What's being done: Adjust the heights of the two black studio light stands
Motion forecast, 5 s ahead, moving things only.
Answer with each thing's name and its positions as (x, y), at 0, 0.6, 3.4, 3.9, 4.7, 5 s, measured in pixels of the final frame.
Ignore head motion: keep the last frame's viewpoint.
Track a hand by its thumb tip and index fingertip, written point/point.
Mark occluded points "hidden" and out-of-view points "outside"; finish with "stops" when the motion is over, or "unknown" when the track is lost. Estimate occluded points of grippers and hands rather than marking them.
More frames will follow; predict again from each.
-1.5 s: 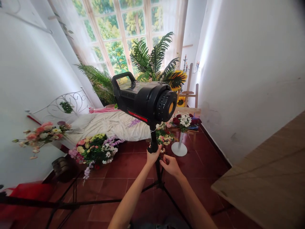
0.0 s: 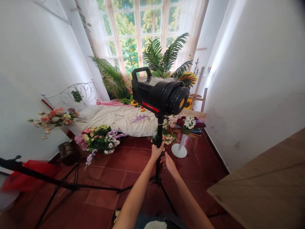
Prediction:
black light stand with dome reflector lamp: (14, 165) (14, 165) (14, 165) outside outside outside
left hand: (164, 143)/(164, 146) (165, 143)/(164, 143) outside outside outside outside

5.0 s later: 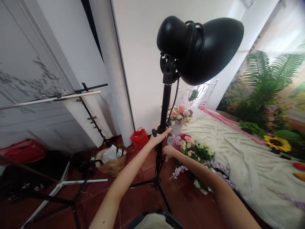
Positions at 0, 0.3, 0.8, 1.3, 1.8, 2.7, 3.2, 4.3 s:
black light stand with dome reflector lamp: (162, 130) (162, 130) (162, 130) (162, 130) (162, 131) (159, 150) (161, 132) (164, 118)
left hand: (171, 129)/(169, 132) (171, 129)/(169, 130) (170, 128)/(168, 131) (170, 128)/(168, 131) (169, 129)/(167, 131) (165, 151)/(164, 151) (170, 132)/(168, 136) (172, 124)/(169, 129)

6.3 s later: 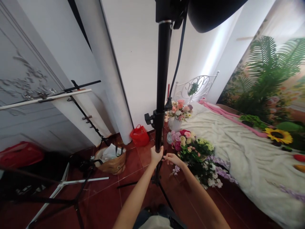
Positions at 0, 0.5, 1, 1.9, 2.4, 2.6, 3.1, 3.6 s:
black light stand with dome reflector lamp: (159, 120) (156, 116) (154, 116) (152, 114) (155, 139) (156, 148) (156, 153) (157, 153)
left hand: (163, 146)/(161, 151) (165, 148)/(163, 152) (174, 125)/(170, 127) (174, 119)/(171, 119) (168, 138)/(167, 140) (166, 147)/(164, 148) (164, 152)/(162, 152) (164, 152)/(163, 153)

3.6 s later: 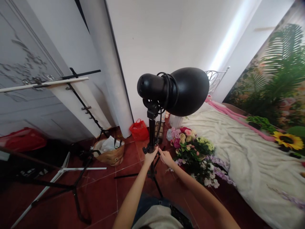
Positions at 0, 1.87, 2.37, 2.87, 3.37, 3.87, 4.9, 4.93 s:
left hand: (157, 147)/(156, 148) outside/(152, 222) outside unknown
right hand: (159, 149)/(161, 159) (161, 162)/(159, 174) unknown

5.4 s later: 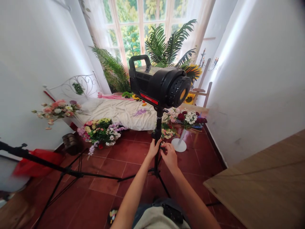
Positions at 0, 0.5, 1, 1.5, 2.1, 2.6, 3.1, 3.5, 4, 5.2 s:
black light stand with boxy LED studio light: (157, 134) (158, 133) (158, 128) (161, 100) stops
left hand: (160, 141)/(160, 141) (160, 141)/(159, 139) (160, 137)/(160, 135) (161, 132)/(160, 133) (161, 132)/(161, 131) (163, 133)/(163, 131) stops
right hand: (161, 150)/(162, 148) (156, 140)/(162, 130) (151, 131)/(154, 129) (147, 105)/(152, 100) (161, 130)/(163, 127) (159, 149)/(162, 146) (166, 144)/(167, 144) (164, 144)/(163, 148) (161, 146)/(164, 147) (163, 145)/(161, 148)

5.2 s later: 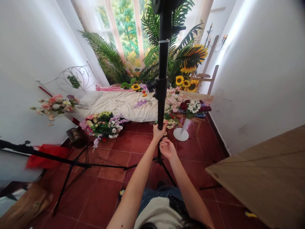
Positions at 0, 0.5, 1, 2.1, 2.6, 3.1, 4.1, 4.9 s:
black light stand with boxy LED studio light: (162, 88) (161, 88) (161, 89) (127, 142) hidden hidden hidden hidden
black light stand with dome reflector lamp: (24, 149) (24, 149) (24, 149) (24, 149) (24, 149) (24, 149) (28, 148) (33, 148)

